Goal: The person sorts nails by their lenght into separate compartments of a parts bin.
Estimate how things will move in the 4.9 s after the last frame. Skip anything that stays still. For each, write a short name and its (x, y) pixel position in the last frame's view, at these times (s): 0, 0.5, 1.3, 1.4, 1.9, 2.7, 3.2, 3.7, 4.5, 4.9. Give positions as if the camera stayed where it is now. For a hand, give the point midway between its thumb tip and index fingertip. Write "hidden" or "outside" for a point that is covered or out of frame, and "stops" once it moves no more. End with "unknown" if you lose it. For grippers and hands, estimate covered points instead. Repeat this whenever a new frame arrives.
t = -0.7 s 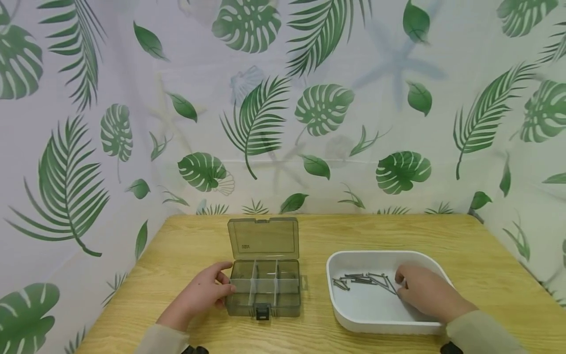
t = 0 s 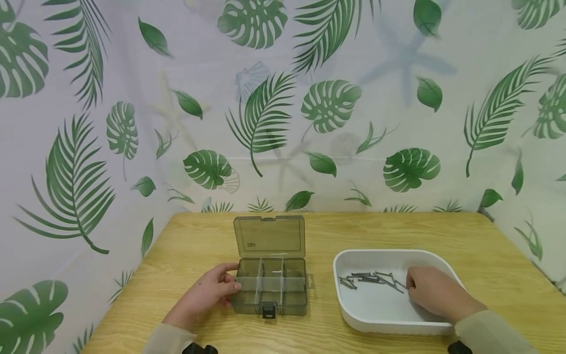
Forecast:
long steel nail: (401, 284) (397, 280) (339, 272) (331, 273) (303, 276) (290, 298) stops
right hand: (408, 280) (404, 277) (345, 266) (338, 267) (311, 270) (304, 268) (327, 264) (363, 265) (388, 276) (390, 285)

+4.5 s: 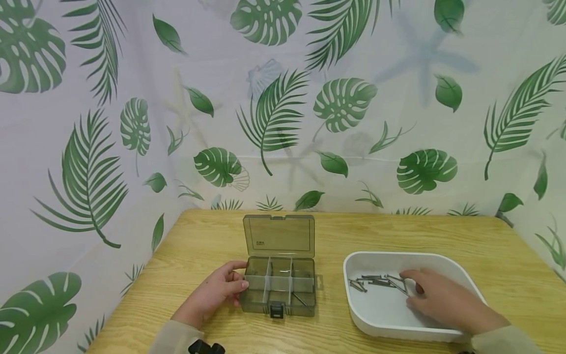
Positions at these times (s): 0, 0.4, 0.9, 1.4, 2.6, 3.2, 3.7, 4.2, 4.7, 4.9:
long steel nail: (400, 288) (397, 291) (400, 295) (399, 290) (352, 271) (317, 284) (310, 300) stops
right hand: (400, 280) (402, 290) (410, 289) (411, 288) (359, 271) (325, 275) (320, 274) (352, 266) (381, 272) (380, 286)

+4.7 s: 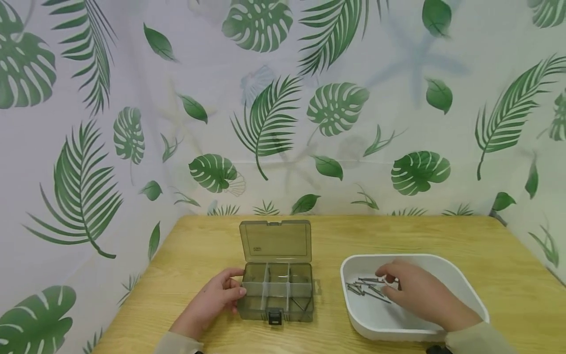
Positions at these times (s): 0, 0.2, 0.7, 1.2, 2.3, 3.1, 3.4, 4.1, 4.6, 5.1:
medium dark nail: (379, 298) (379, 298) (372, 300) (375, 306) (329, 267) (292, 279) stops
right hand: (378, 275) (376, 288) (377, 294) (382, 294) (335, 260) (310, 257) (315, 259) (353, 265) (382, 277) (385, 285)

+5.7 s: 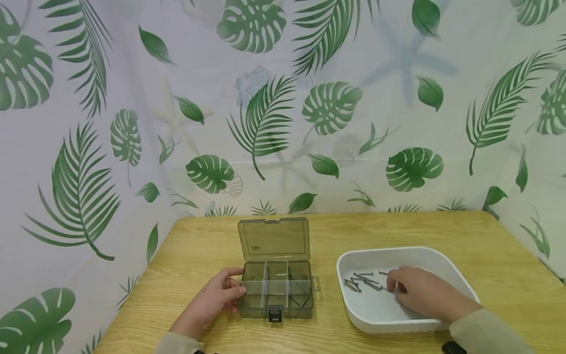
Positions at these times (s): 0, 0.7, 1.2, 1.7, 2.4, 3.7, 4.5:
medium dark nail: (388, 289) (389, 292) (379, 278) (343, 271) (301, 261) (300, 277) (300, 277)
right hand: (391, 285) (397, 285) (383, 275) (346, 265) (309, 259) (337, 261) (378, 274)

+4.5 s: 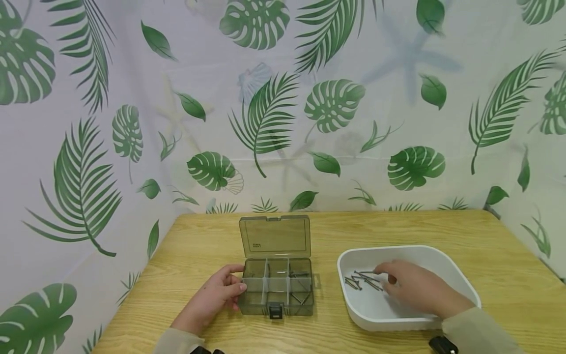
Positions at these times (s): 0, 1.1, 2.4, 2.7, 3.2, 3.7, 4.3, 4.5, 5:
medium dark nail: (371, 278) (379, 281) (366, 268) (350, 265) (320, 264) (299, 258) (299, 274) stops
right hand: (379, 273) (384, 278) (374, 265) (360, 260) (331, 259) (312, 256) (318, 257) (328, 259) (364, 264)

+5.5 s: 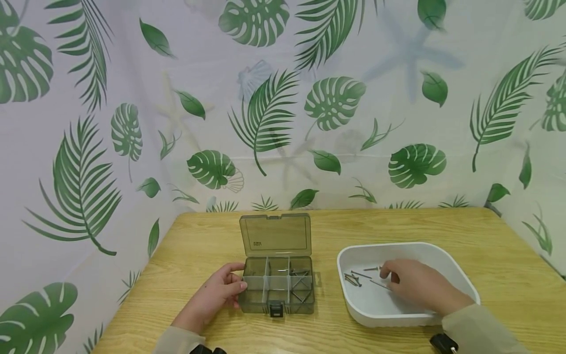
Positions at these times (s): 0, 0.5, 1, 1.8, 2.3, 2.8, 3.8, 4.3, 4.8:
long steel nail: (378, 284) (380, 284) (382, 284) (373, 270) (346, 266) (303, 278) (299, 282) stops
right hand: (384, 274) (386, 277) (388, 278) (375, 268) (349, 263) (316, 268) (335, 262) (365, 269) (370, 278)

